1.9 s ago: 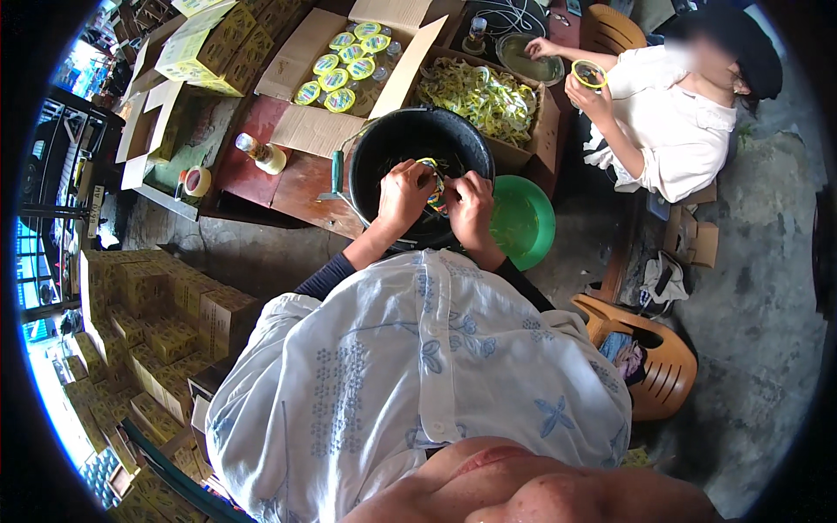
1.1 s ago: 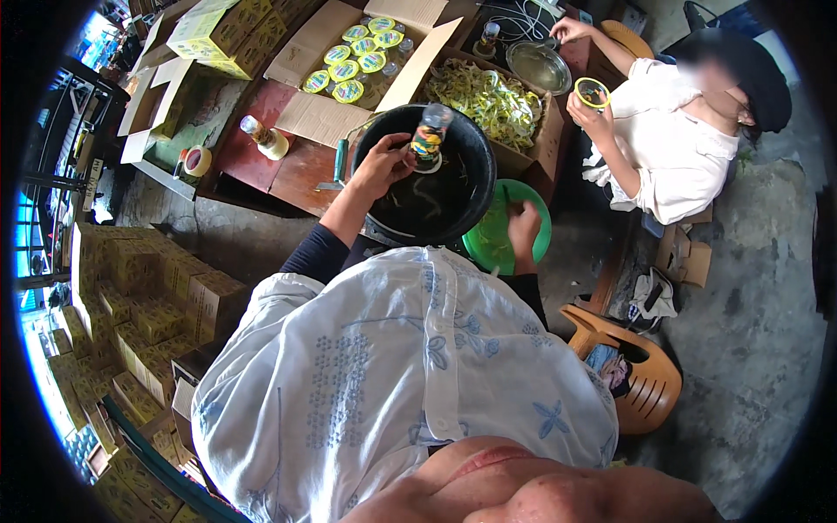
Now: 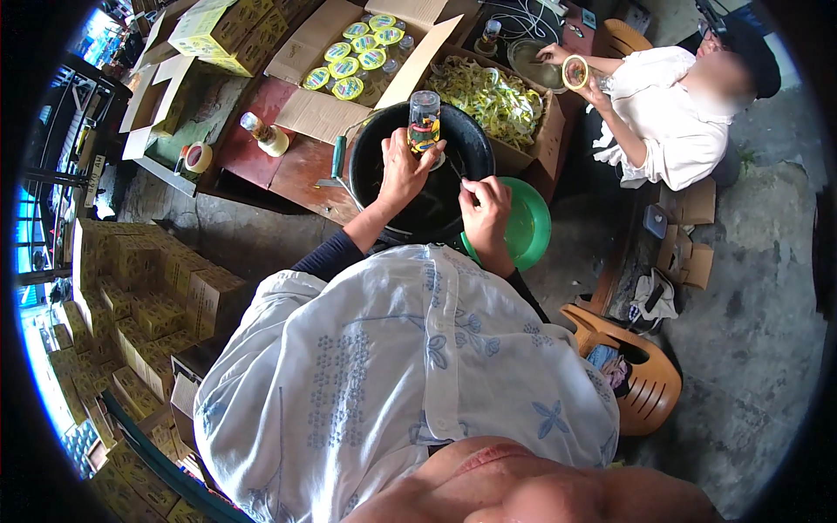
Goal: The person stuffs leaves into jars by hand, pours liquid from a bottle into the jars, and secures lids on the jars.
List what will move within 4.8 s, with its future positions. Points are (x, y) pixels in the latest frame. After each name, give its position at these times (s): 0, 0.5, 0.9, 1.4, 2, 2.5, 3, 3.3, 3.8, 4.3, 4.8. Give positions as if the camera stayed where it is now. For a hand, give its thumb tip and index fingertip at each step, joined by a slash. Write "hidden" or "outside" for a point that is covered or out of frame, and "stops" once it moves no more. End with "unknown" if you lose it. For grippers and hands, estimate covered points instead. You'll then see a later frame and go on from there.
clear plastic cup with yellow rim: (424, 127) (421, 126) (423, 129) (414, 129) (422, 139) (385, 144) (364, 147) (223, 123) (239, 118) (261, 128) (256, 126)
small metal cutter blade: (456, 171) (449, 171) (447, 171) (442, 180) (448, 173) (450, 167) (447, 170) (451, 171) (469, 172) (465, 202) (468, 199)
left hand: (443, 149)/(418, 136) (439, 146)/(416, 143) (434, 148)/(413, 144) (423, 149)/(400, 145) (435, 153)/(421, 153) (404, 151)/(401, 135) (397, 169)/(376, 140) (253, 123)/(241, 117) (263, 122)/(247, 116) (285, 144)/(274, 132) (266, 143)/(263, 113)
right hand: (463, 186)/(467, 185) (455, 189)/(458, 186) (451, 186)/(454, 182) (445, 188)/(449, 184) (454, 183)/(458, 183) (453, 179)/(457, 178) (452, 184)/(455, 182) (453, 189)/(456, 185) (468, 184)/(471, 183) (458, 216)/(463, 217) (460, 212)/(466, 215)

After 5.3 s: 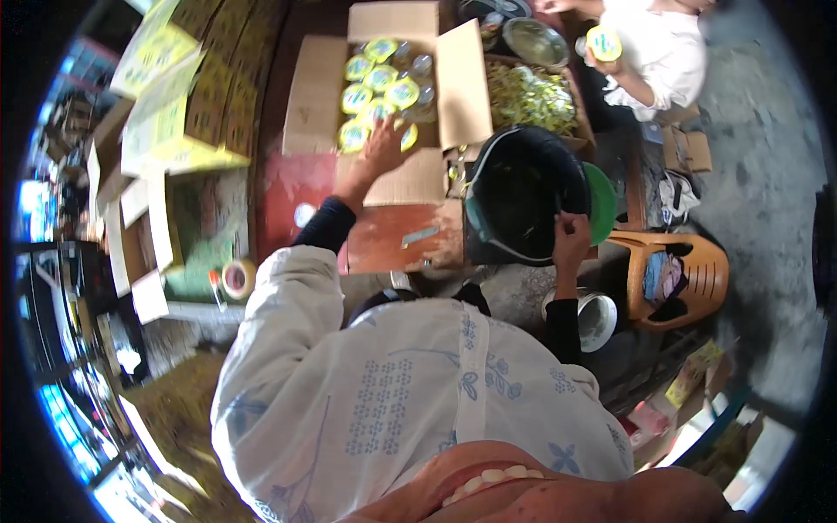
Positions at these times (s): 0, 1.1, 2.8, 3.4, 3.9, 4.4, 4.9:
clear plastic cup with yellow film lid: (405, 136) (373, 136) (543, 201) (525, 185) (535, 198) (525, 202) (533, 204)
small metal cutter blade: (558, 204) (538, 198) hidden (580, 159) (565, 179) (552, 184) (539, 189)
left hand: (416, 151)/(411, 120) (376, 142)/(362, 115) (533, 211)/(520, 175) (525, 188)/(484, 154) (525, 205)/(507, 170) (516, 214)/(506, 182) (527, 213)/(512, 188)
right hand: (558, 217)/(562, 214) (540, 217)/(546, 216) (555, 193)/(552, 191) (593, 160)/(593, 157) (580, 180)/(580, 178) (557, 193)/(553, 191) (549, 183)/(547, 185)

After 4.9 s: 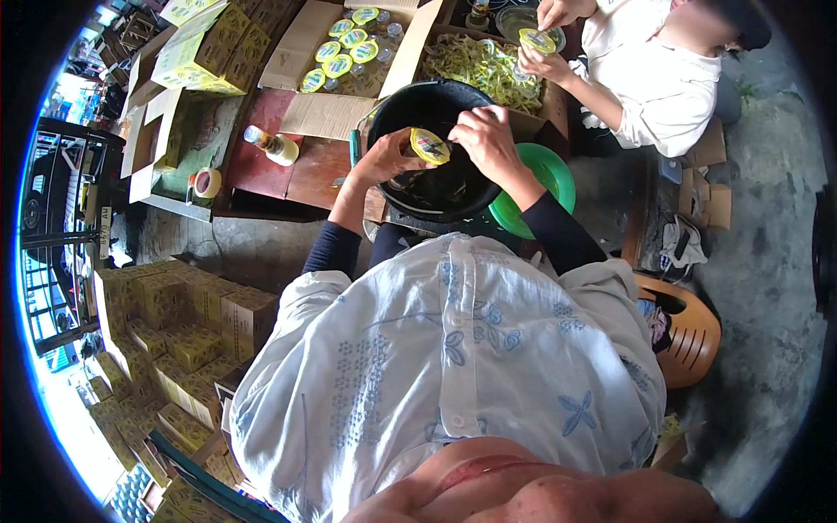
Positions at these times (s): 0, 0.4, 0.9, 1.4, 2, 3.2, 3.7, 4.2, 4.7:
clear plastic cup with yellow film lid: (425, 149) (415, 153) (422, 158) (419, 166) (427, 163) (436, 137) (442, 147) (444, 151) (431, 151)
small metal cutter blade: (446, 141) (454, 139) (463, 137) (456, 138) (465, 140) hidden (502, 164) (458, 162) (446, 166)
left hand: (432, 166)/(427, 141) (432, 144)/(422, 141) (429, 178)/(409, 153) (416, 182)/(412, 149) (420, 179)/(424, 160) (428, 163)/(432, 121) (443, 166)/(438, 134) (442, 160)/(440, 132) (430, 166)/(427, 135)
right hand: (459, 137)/(457, 140) (478, 143)/(477, 142) (476, 141)/(477, 139) (469, 147)/(467, 136) (476, 148)/(475, 138) (531, 199)/(536, 193) (513, 178)/(516, 172) (470, 177)/(465, 167) (458, 179)/(455, 172)

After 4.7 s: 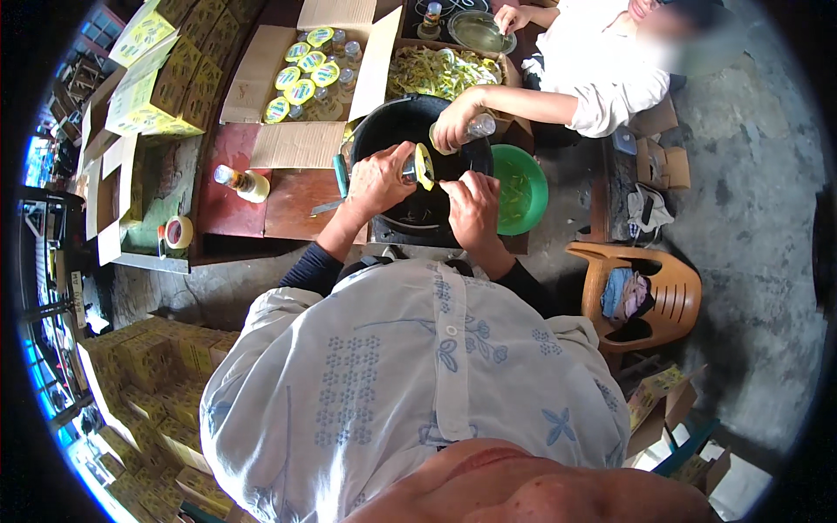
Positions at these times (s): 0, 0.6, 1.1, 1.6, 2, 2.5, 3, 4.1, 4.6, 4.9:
small metal cutter blade: (434, 180) (433, 177) (427, 174) (427, 169) (430, 174) (431, 182) (436, 182) (449, 172) (449, 177) (437, 180)
left hand: (417, 182)/(410, 152) (416, 175)/(414, 148) (409, 184)/(405, 153) (409, 169)/(401, 138) (403, 182)/(397, 150) (411, 191)/(413, 163) (418, 191)/(426, 169) (435, 192)/(437, 156) (433, 188)/(417, 149) (424, 199)/(412, 172)
right hand: (447, 192)/(444, 186) (447, 191)/(443, 185) (443, 187)/(439, 182) (449, 180)/(445, 175) (447, 181)/(442, 177) (447, 192)/(439, 187) (448, 194)/(445, 190) (462, 185)/(463, 184) (465, 186)/(460, 182) (453, 188)/(454, 187)

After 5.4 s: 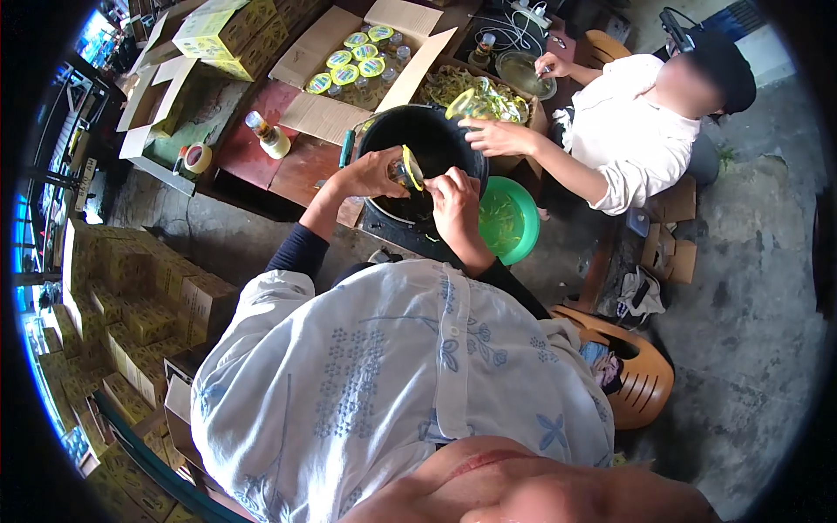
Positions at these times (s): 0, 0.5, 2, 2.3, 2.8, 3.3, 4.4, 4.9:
clear plastic cup with yellow film lid: (404, 170) (407, 163) (428, 160) (421, 156) (423, 171) stops
small metal cutter blade: (420, 180) (423, 173) (452, 173) (440, 167) hidden hidden (435, 176) (439, 172)
left hand: (407, 196)/(408, 166) (403, 191)/(411, 170) (435, 178)/(432, 150) (434, 173)/(426, 150) (429, 187)/(425, 166) (430, 190)/(428, 172) (430, 184)/(421, 157) (430, 185)/(431, 166)
right hand: (431, 190)/(429, 185) (434, 182)/(433, 180) (463, 183)/(462, 182) (453, 180)/(453, 176) (444, 195)/(447, 193) (446, 196)/(448, 192) (444, 186)/(448, 188) (449, 184)/(449, 182)

